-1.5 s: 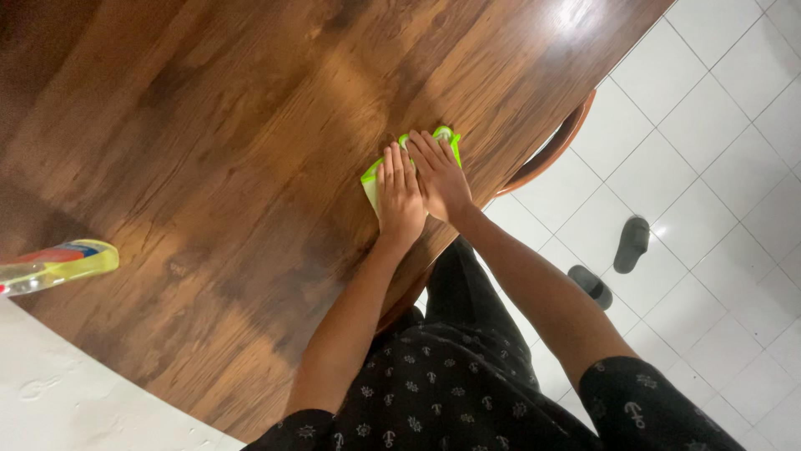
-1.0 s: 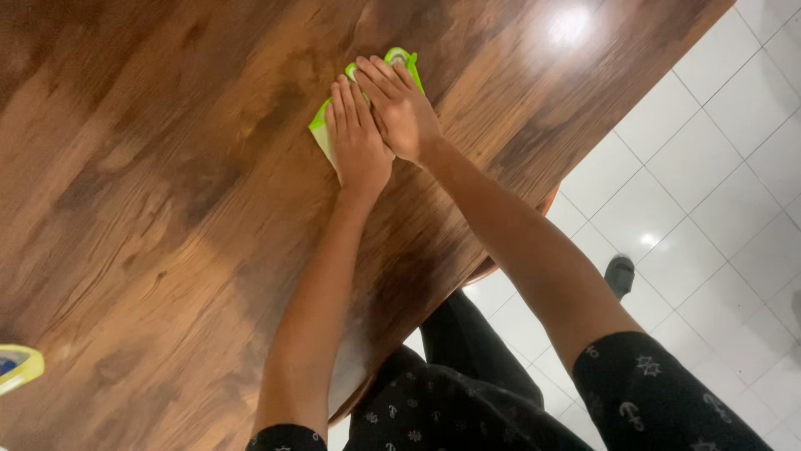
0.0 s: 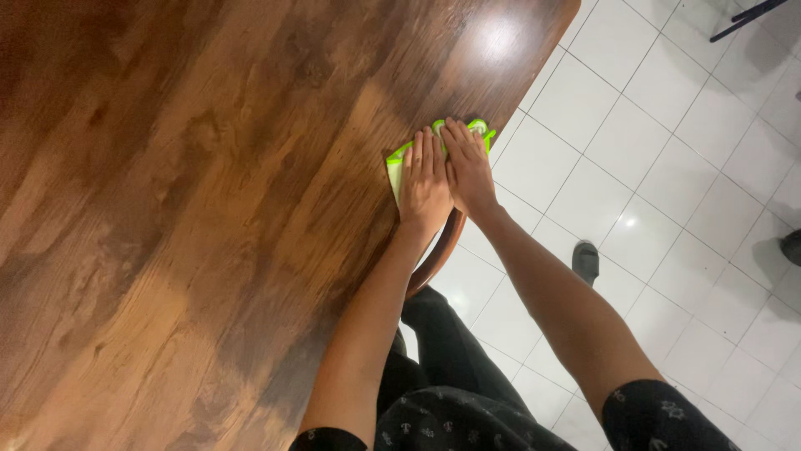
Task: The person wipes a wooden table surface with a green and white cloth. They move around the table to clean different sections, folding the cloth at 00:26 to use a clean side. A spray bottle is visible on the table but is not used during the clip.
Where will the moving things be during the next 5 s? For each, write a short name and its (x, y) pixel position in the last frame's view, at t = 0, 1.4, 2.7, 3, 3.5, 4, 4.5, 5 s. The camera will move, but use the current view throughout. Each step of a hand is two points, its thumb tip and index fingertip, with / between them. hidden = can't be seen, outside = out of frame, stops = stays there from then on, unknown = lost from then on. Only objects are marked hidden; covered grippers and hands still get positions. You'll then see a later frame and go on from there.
green and white cloth: (439, 165) outside outside outside outside outside outside outside
left hand: (447, 166)/(434, 136) outside outside outside outside outside outside outside
right hand: (447, 159)/(443, 128) outside outside outside outside outside outside outside

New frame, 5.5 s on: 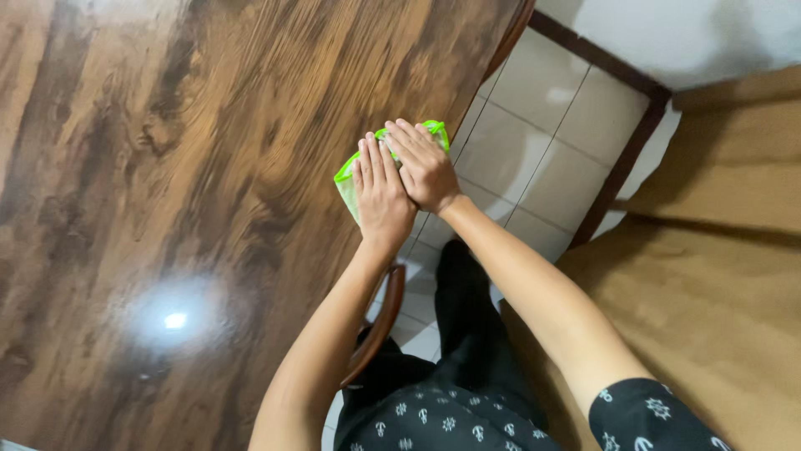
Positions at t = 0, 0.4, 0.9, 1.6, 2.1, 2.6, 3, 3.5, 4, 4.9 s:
green and white cloth: (392, 169) (447, 67) outside outside outside outside outside outside (396, 54) (389, 185)
left hand: (404, 174)/(381, 142) (456, 79)/(427, 45) outside outside outside outside outside outside (403, 63)/(365, 52) (392, 183)/(364, 207)
right hand: (405, 161)/(389, 135) (459, 55)/(440, 29) outside outside outside outside outside outside (392, 50)/(363, 40) (386, 181)/(354, 191)

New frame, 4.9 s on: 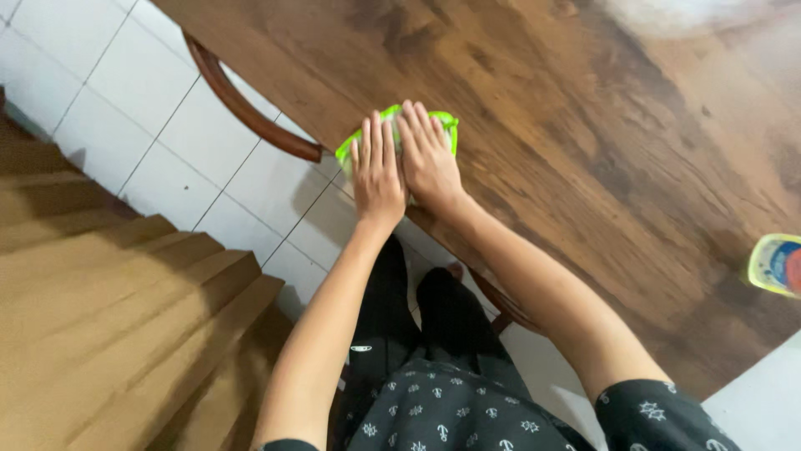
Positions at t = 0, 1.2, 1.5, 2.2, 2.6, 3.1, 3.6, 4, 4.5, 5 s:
green and white cloth: (399, 153) (638, 343) (537, 262) (260, 53) outside outside outside outside outside outside
left hand: (401, 156)/(385, 121) (629, 349)/(646, 323) (525, 271)/(529, 239) (254, 61)/(227, 27) outside outside outside outside outside outside
right hand: (404, 151)/(402, 116) (643, 345)/(660, 324) (536, 262)/(546, 233) (255, 56)/(245, 12) outside outside outside outside outside outside

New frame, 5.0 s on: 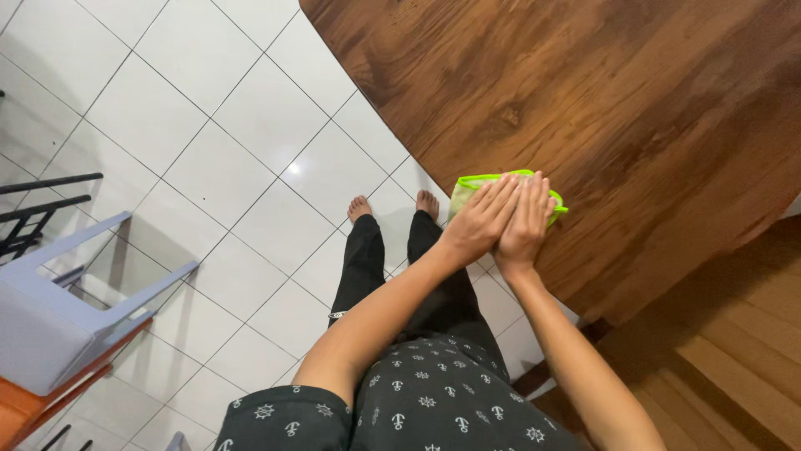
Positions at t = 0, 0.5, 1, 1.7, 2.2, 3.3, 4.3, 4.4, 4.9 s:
green and white cloth: (503, 207) (340, 53) outside outside outside outside outside outside outside
left hand: (502, 218)/(515, 185) (324, 81)/(316, 35) outside outside outside outside outside outside outside
right hand: (507, 203)/(527, 178) (331, 49)/(337, 12) outside outside outside outside outside outside outside

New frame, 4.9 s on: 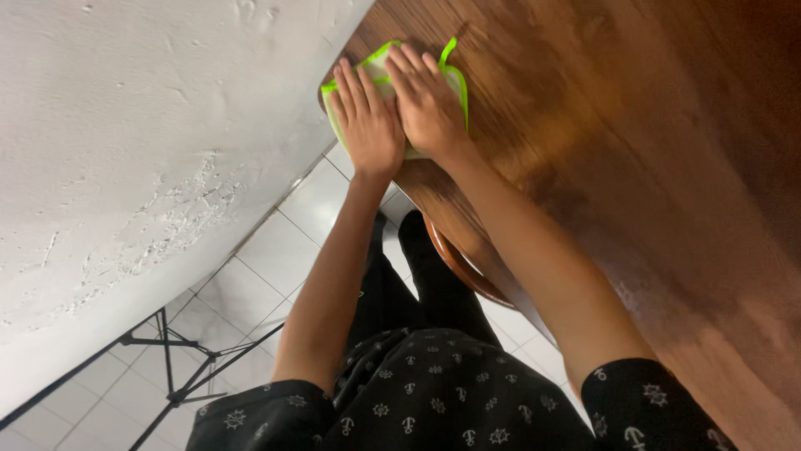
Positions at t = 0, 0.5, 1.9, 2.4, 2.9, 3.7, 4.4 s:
green and white cloth: (398, 103) (520, 207) (527, 213) (559, 321) (584, 354) outside outside
left hand: (391, 96)/(359, 67) (524, 203)/(534, 167) (537, 214)/(555, 180) (560, 308)/(575, 298) (556, 365)/(559, 360) outside outside/(608, 449)
right hand: (396, 92)/(392, 58) (537, 203)/(549, 181) (538, 217)/(570, 203) (572, 393)/(596, 394) (557, 376)/(600, 362) outside outside

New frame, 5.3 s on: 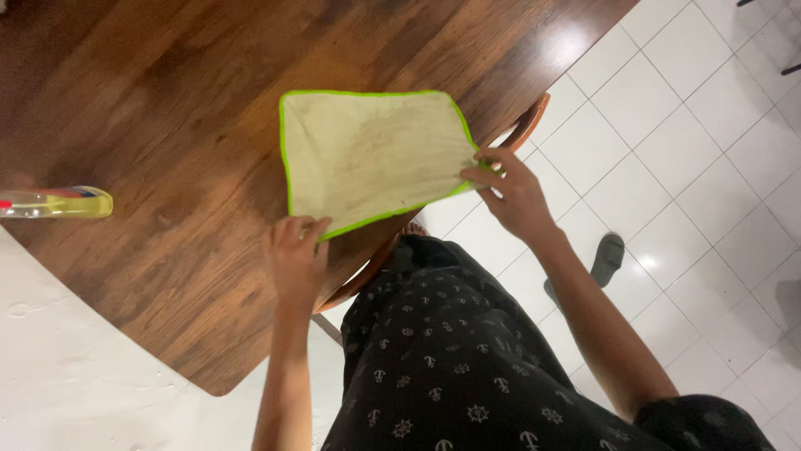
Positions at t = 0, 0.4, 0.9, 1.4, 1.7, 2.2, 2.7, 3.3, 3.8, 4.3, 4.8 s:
green and white cloth: (376, 157) (370, 173) (371, 152) (373, 152) (371, 160) (374, 155) (374, 154) (360, 150) (299, 172) (353, 151) (369, 149)
left hand: (327, 239)/(328, 221) (323, 244)/(323, 239) (296, 142)/(289, 133) (309, 196)/(306, 200) (294, 206)/(288, 205) (297, 158)/(293, 153) (294, 155)/(293, 152) (354, 171)/(342, 150) (257, 194)/(283, 187) (321, 162)/(318, 154) (364, 145)/(355, 125)
right hand: (476, 189)/(462, 175) (456, 215)/(451, 205) (430, 112)/(432, 99) (452, 150)/(459, 152) (462, 155)/(470, 147) (439, 116)/(446, 115) (449, 120)/(447, 114) (420, 137)/(429, 134) (270, 196)/(274, 185) (418, 125)/(424, 111) (389, 163)/(391, 174)

